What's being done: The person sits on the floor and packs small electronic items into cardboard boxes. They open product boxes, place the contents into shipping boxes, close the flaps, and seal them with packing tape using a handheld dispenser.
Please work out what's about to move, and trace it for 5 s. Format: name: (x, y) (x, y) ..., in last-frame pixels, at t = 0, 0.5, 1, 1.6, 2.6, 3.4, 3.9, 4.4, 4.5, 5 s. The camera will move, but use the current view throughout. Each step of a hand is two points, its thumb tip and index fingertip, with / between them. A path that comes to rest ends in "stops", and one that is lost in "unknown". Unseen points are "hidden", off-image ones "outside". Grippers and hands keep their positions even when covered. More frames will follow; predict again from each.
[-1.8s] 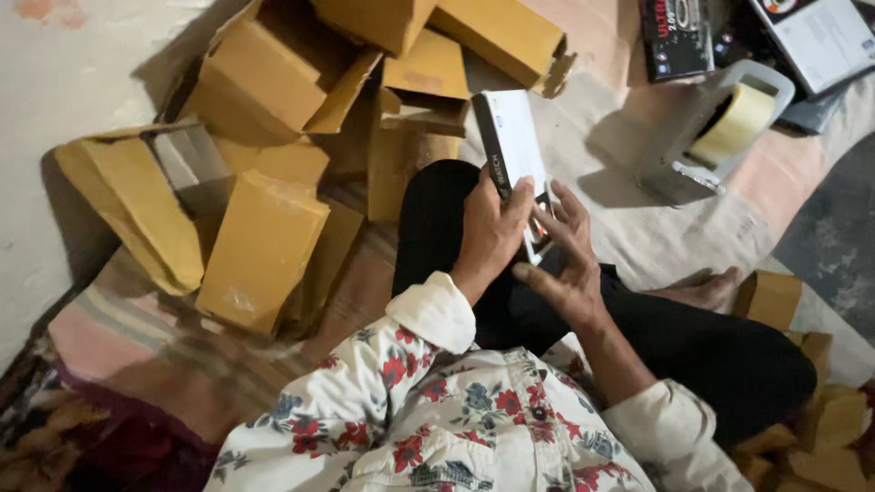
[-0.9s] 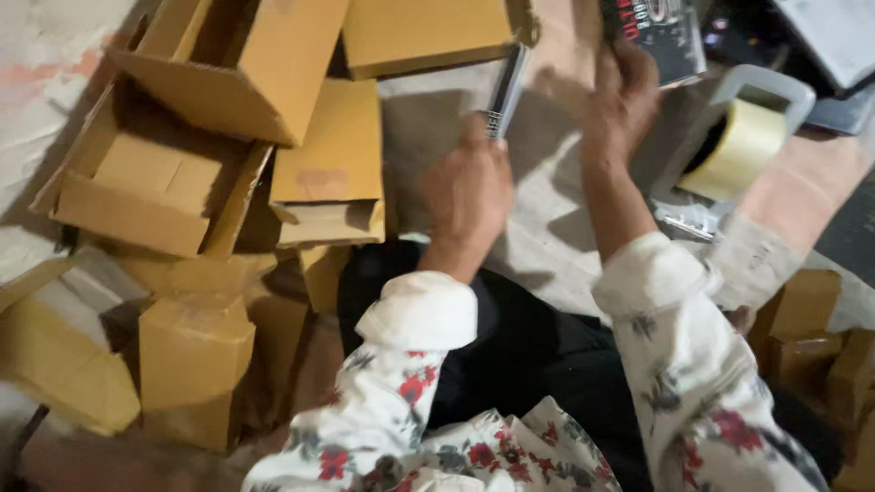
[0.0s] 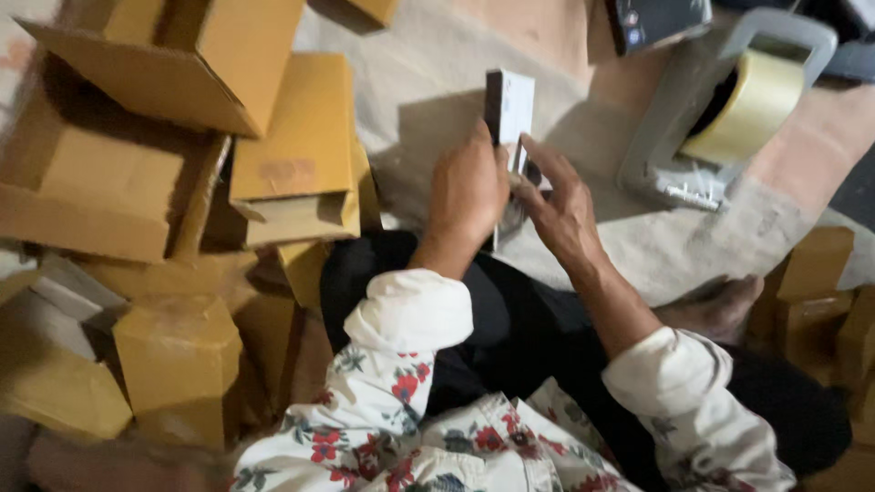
black ULTRA smartwatch box lid: (496, 148) (500, 155) (467, 121) (519, 193) stops
white box tray with smartwatch, strap and charger: (515, 144) (514, 156) (538, 147) (560, 132) (606, 122) (633, 176) (675, 118) (534, 144) (527, 130) (601, 168)
left hand: (511, 145)/(492, 141) (521, 147)/(501, 129) (440, 86)/(412, 44) (498, 102)/(502, 80) (521, 88)/(544, 90) (545, 110)/(575, 143) (563, 147)/(587, 136) (483, 83)/(491, 78) (471, 72)/(474, 46) (521, 83)/(521, 87)
right hand: (519, 188)/(532, 150) (520, 184)/(520, 155) (566, 160)/(560, 156) (560, 169)/(558, 154) (586, 169)/(586, 158) (474, 244)/(545, 136) (667, 176)/(777, 132) (569, 192)/(612, 138) (569, 201)/(579, 164) (725, 146)/(691, 157)

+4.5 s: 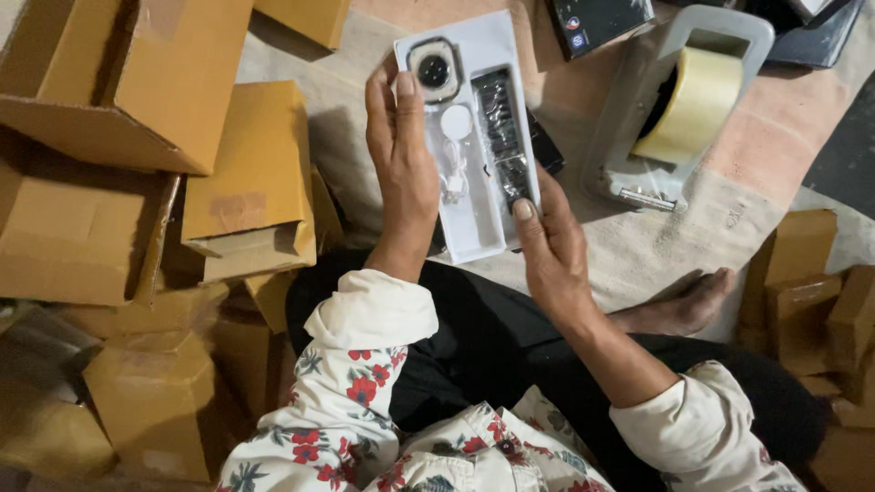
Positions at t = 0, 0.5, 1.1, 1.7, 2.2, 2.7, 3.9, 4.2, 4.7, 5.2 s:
white box tray with smartwatch, strap and charger: (469, 137) (548, 167) (566, 111) (592, 121) (552, 212) (508, 123) (504, 243) (648, 127) (721, 79) (534, 174)
left hand: (397, 87)/(405, 57) (447, 93)/(453, 95) (412, 78)/(471, 54) (441, 101)/(506, 101) (520, 166)/(540, 148) (386, 85)/(407, 79) (524, 164)/(523, 163) (464, 96)/(467, 98) (489, 147)/(464, 132) (526, 168)/(525, 145)
right hand: (521, 204)/(529, 164) (675, 129)/(645, 143) (593, 164)/(586, 149) (639, 152)/(625, 135) (589, 168)/(579, 149) (614, 166)/(597, 141) (539, 242)/(534, 225) (692, 136)/(659, 150) (748, 126)/(709, 136) (587, 156)/(585, 141)

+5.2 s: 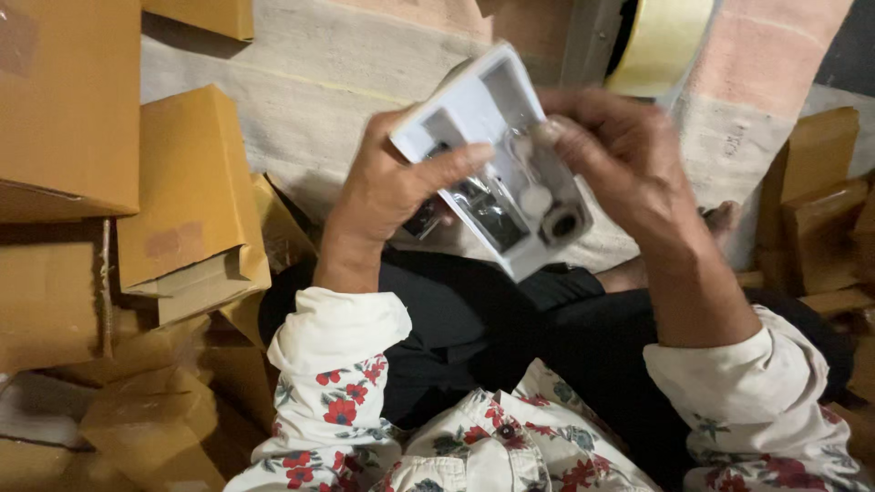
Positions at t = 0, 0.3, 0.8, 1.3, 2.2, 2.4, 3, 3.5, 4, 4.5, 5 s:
black ULTRA smartwatch box lid: (435, 205) (435, 205) (435, 205) (375, 111) (350, 382) outside outside outside outside outside outside
white box tray with smartwatch, strap and charger: (495, 161) (479, 85) (532, 57) (659, 46) hidden hidden hidden hidden (337, 490) hidden hidden
left hand: (477, 160)/(480, 132) (403, 112)/(418, 88) (367, 89)/(397, 95) (406, 97)/(398, 72) (470, 336)/(360, 215) (399, 401)/(272, 379) (356, 479)/(254, 482) (390, 483)/(270, 484) (362, 481)/(248, 484) (374, 480)/outside (300, 457)/(256, 434)
right hand: (549, 134)/(548, 117) (617, 118)/(591, 111) (636, 96)/(614, 87) (797, 67)/(751, 75) (549, 183)/(478, 153) (522, 302)/(442, 239) (331, 462)/(303, 396) outside/(269, 432) outside/(294, 444) (329, 471)/(312, 430) (407, 372)/(397, 354)

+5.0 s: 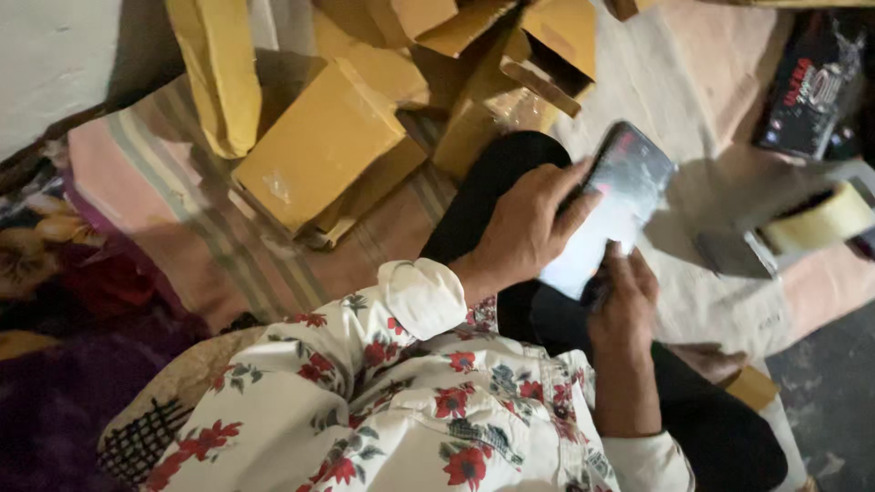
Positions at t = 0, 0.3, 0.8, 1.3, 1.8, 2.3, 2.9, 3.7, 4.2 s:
black ULTRA smartwatch box lid: (607, 208) (672, 202) (689, 201) (689, 201) (689, 201) (689, 201) (689, 201) (778, 182) (657, 218)
slim brown cardboard shipping box: (554, 48) (554, 48) (583, 69) (596, 313) (553, 258) (550, 274) (553, 278) (555, 296) (555, 292)
left hand: (594, 199)/(584, 160) (546, 166)/(533, 153) (556, 110)/(557, 111) (601, 369)/(582, 318) (591, 240)/(565, 197) (537, 211)/(536, 178) (568, 212)/(585, 185) (602, 215)/(603, 190) (611, 223)/(607, 190)
right hand: (615, 243)/(603, 231) (677, 236)/(664, 232) (680, 228)/(681, 207) (676, 274)/(666, 264) (651, 218)/(644, 195) (678, 226)/(664, 215) (688, 204)/(697, 218) (807, 198)/(803, 184) (694, 225)/(709, 197)

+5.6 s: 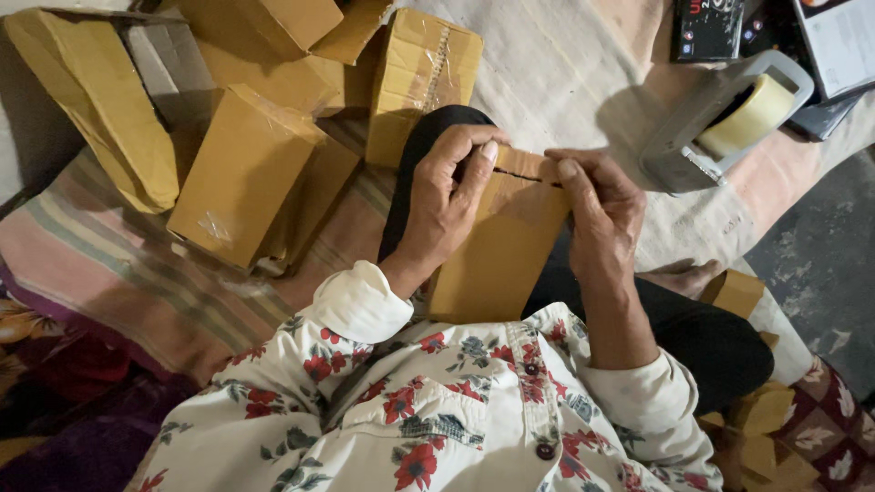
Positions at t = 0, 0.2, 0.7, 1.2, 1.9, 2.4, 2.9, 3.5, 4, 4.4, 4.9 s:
slim brown cardboard shipping box: (500, 239) (495, 241) (522, 249) (524, 247) (602, 258) (597, 239) (598, 250) (591, 108) (545, 167) (531, 238) (531, 259)
strip of clear packing tape: hidden hidden hidden hidden hidden (710, 191) (708, 183) (652, 189) (574, 197) (561, 269) (565, 281)
left hand: (492, 147)/(500, 140) (509, 167)/(497, 162) (565, 211)/(549, 165) (574, 212)/(572, 166) (660, 205)/(667, 203) (649, 198)/(664, 193) (647, 202)/(659, 184) (626, 56)/(622, 13) (557, 195)/(526, 119) (533, 254)/(499, 206) (514, 268)/(511, 235)
right hand: (570, 164)/(558, 157) (564, 181)/(544, 175) (613, 206)/(604, 196) unknown

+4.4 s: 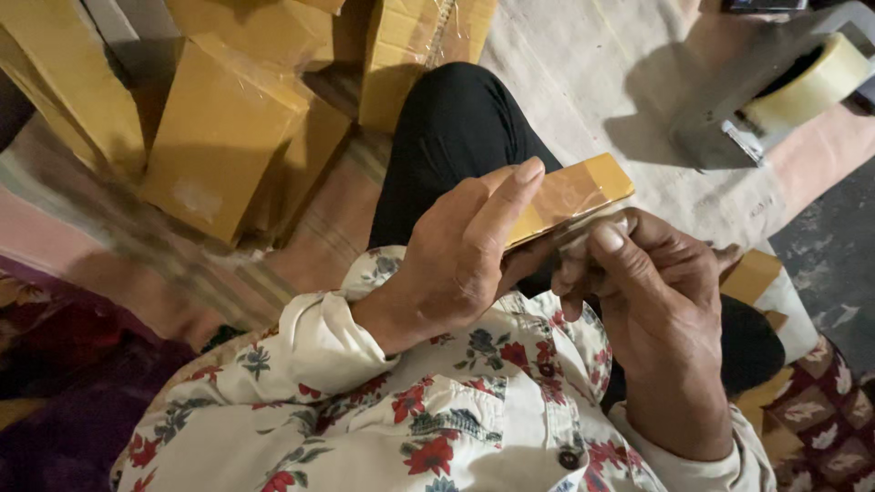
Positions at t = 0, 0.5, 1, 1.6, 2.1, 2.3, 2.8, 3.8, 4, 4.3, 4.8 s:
slim brown cardboard shipping box: (554, 208) (552, 233) (553, 238) (561, 235) (560, 238) (562, 238) (547, 234) (564, 239) (569, 238) (566, 220) (559, 217)
strip of clear packing tape: (581, 243) (587, 260) (584, 280) (582, 285) (571, 287) (579, 283) (573, 290) (574, 271) (578, 273) (557, 263) (566, 239)
left hand: (550, 224)/(520, 168) (527, 240)/(532, 206) (547, 262)/(537, 223) (541, 256)/(547, 230) (540, 266)/(552, 242) (547, 271)/(554, 246) (546, 262)/(529, 218) (553, 266)/(558, 220) (550, 269)/(556, 220) (542, 262)/(570, 206) (525, 255)/(558, 190)
right hand: (615, 234)/(591, 246) (626, 258)/(592, 283) (647, 284)/(610, 318) (622, 258)/(588, 287) (617, 264)/(580, 283) (611, 266)/(573, 289) (636, 310)/(568, 292) (591, 283)/(570, 285) (595, 290)/(577, 298) (572, 268)/(559, 277) (586, 246)/(566, 275)

